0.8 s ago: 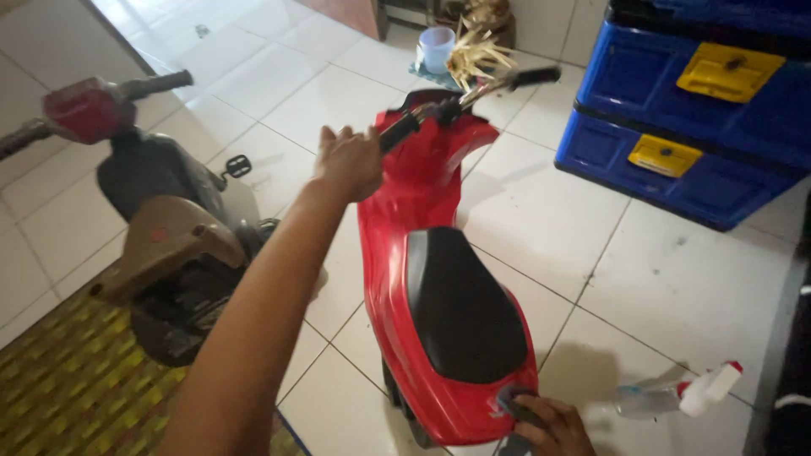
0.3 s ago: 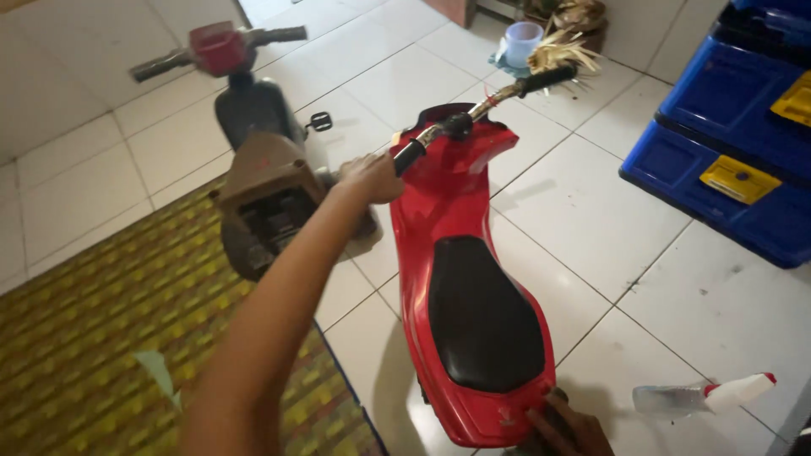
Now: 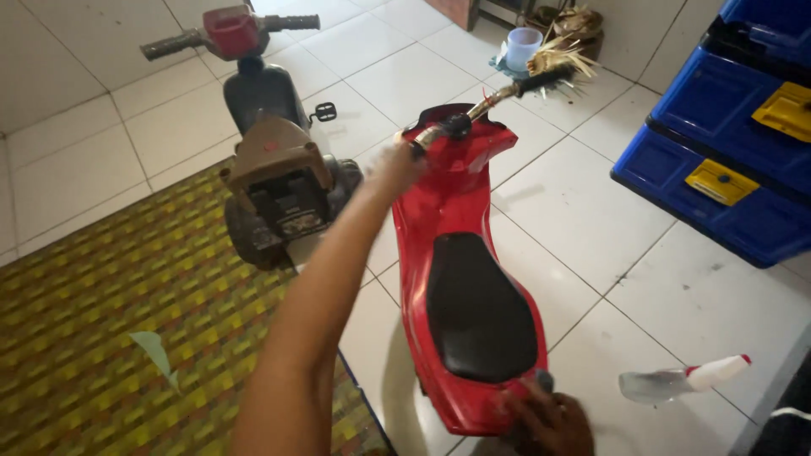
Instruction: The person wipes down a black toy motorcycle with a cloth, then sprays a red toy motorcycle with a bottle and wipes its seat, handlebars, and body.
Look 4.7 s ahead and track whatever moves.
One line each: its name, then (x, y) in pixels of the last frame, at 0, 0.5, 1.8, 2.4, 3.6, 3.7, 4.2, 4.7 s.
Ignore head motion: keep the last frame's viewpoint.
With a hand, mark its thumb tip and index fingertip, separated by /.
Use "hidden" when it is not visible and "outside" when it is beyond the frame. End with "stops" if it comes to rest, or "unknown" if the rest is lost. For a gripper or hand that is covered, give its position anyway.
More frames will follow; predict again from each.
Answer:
red toy motorcycle: (459, 260) (487, 282) (375, 294) (363, 269) (374, 265) (388, 266) (460, 245) (465, 256)
dark grey cloth: (537, 395) (642, 410) (568, 317) (486, 266) (394, 297) (408, 329) (387, 299) (390, 309)
left hand: (427, 166)/(410, 155) (434, 201)/(428, 200) (270, 308)/(262, 306) (247, 286)/(274, 282) (267, 309)/(224, 263) (290, 306)/(249, 259) (370, 284)/(339, 237) (374, 275)/(344, 236)
right hand: (517, 420)/(510, 398) (580, 412)/(558, 388) (562, 286)/(522, 274) (442, 252)/(442, 226) (365, 310)/(353, 287) (374, 292)/(368, 270) (399, 272)/(395, 254) (402, 287)/(401, 267)

